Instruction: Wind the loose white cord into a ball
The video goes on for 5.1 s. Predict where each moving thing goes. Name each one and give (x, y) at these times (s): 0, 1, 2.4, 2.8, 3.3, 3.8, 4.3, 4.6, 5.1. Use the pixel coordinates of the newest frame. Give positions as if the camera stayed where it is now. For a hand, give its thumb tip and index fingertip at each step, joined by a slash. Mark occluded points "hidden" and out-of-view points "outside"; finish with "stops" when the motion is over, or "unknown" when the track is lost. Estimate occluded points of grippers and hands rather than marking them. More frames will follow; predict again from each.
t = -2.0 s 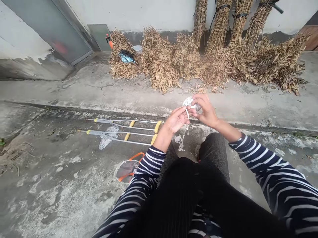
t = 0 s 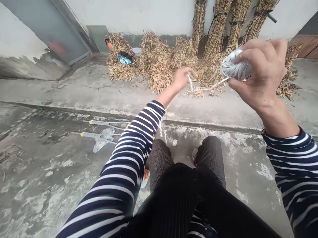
ball of white cord: hidden (238, 66) (250, 62) (243, 67) (212, 80) (207, 83) (212, 76) (209, 76) (212, 73)
left hand: (188, 77)/(193, 78) (188, 107)/(190, 108) (206, 83)/(208, 89) (161, 99)/(159, 103) (197, 98)/(198, 98) (204, 100)/(203, 107) (182, 125)/(181, 129) (189, 113)/(189, 107) (201, 107)/(199, 113)

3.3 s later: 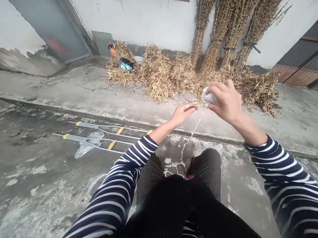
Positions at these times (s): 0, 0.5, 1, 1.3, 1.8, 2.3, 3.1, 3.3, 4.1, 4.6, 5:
ball of white cord: (209, 95) (205, 97) (210, 92) (207, 92) (209, 89) (241, 57) (199, 98) (194, 105) (196, 116) (190, 124) (192, 121)
left hand: (195, 110)/(196, 109) (202, 112)/(200, 118) (178, 134)/(177, 138) (186, 122)/(186, 117) (198, 118)/(196, 123) (176, 141)/(173, 144) (191, 116)/(193, 124) (185, 103)/(188, 113) (178, 147)/(179, 152) (188, 138)/(187, 144) (178, 143)/(179, 148)
right hand: (210, 101)/(205, 94) (208, 102)/(201, 96) (211, 95)/(207, 91) (212, 96)/(206, 91) (211, 91)/(207, 88) (238, 68)/(236, 55) (196, 104)/(197, 99) (191, 110)/(193, 104) (194, 121)/(197, 115) (189, 131)/(191, 125) (190, 128)/(192, 122)

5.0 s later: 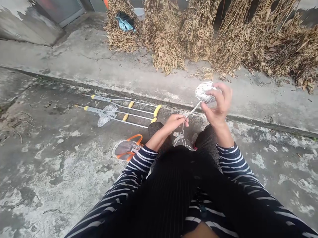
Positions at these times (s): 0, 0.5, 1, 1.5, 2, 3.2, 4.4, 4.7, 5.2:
ball of white cord: (205, 93) (205, 91) (200, 89) (196, 95) (201, 92) (196, 110) (188, 116) (188, 117) (186, 107)
left hand: (187, 118)/(188, 123) (197, 113)/(196, 111) (191, 118)/(193, 116) (193, 110)/(195, 115) (190, 121)/(189, 123) (183, 88)/(193, 90) (181, 108)/(182, 108) (186, 109)/(186, 110) (185, 103)/(184, 112)
right hand: (201, 101)/(205, 95) (201, 99)/(205, 91) (196, 98)/(198, 91) (193, 102)/(196, 96) (199, 99)/(200, 92) (190, 115)/(192, 107) (192, 122)/(192, 110) (190, 120)/(192, 109) (189, 112)/(193, 99)

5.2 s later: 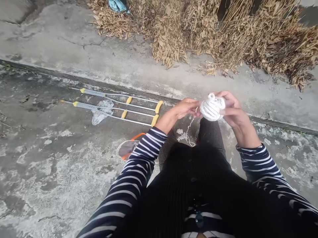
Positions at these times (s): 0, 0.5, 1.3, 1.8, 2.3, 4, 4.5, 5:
ball of white cord: (212, 108) (219, 91) (265, 82) (269, 85) (220, 99) outside outside outside
left hand: (205, 102)/(201, 111) (205, 106)/(204, 104) (210, 102)/(210, 105) (215, 106)/(211, 108) (217, 100)/(212, 92) (213, 86)/(208, 91) unknown
right hand: (217, 114)/(219, 99) (223, 98)/(228, 84) (273, 88)/(272, 73) (275, 92)/(276, 78) (233, 102)/(230, 89) outside unknown

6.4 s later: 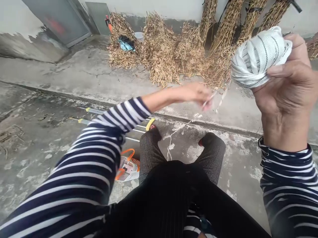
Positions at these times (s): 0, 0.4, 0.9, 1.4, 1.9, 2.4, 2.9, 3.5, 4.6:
ball of white cord: (260, 58) (239, 57) (238, 57) (245, 57) (215, 78) (205, 93) (215, 94) (202, 96) (198, 93)
left hand: (210, 101)/(208, 102) (180, 60)/(181, 65) (176, 121)/(173, 124) (219, 87)/(216, 93) (177, 112)/(174, 115) (194, 98)/(197, 94) (189, 105)/(189, 110) (190, 100)/(192, 88) (192, 103)/(194, 103)
right hand: (262, 75)/(285, 44) (243, 70)/(263, 40) (242, 70)/(263, 38) (247, 72)/(269, 38) (224, 83)/(227, 62) (209, 97)/(208, 83) (226, 97)/(223, 77) (204, 99)/(203, 85) (203, 94)/(201, 81)

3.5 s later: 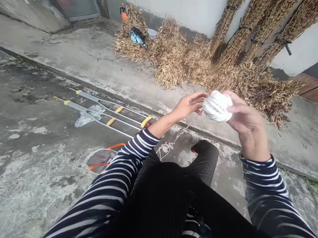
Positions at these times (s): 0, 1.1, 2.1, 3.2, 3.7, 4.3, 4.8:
ball of white cord: (217, 106) (219, 103) (217, 89) (199, 112) (192, 128) (208, 120) (202, 138)
left hand: (203, 107)/(206, 97) (200, 110)/(203, 111) (211, 104)/(208, 104) (194, 122)/(196, 124) (188, 129)/(189, 132) (186, 143)/(184, 144) (184, 120)/(183, 124)
right hand: (225, 110)/(223, 97) (225, 105)/(223, 93) (218, 92)/(219, 73) (195, 116)/(201, 108) (188, 134)/(192, 126) (201, 125)/(206, 119) (201, 144)/(199, 135)

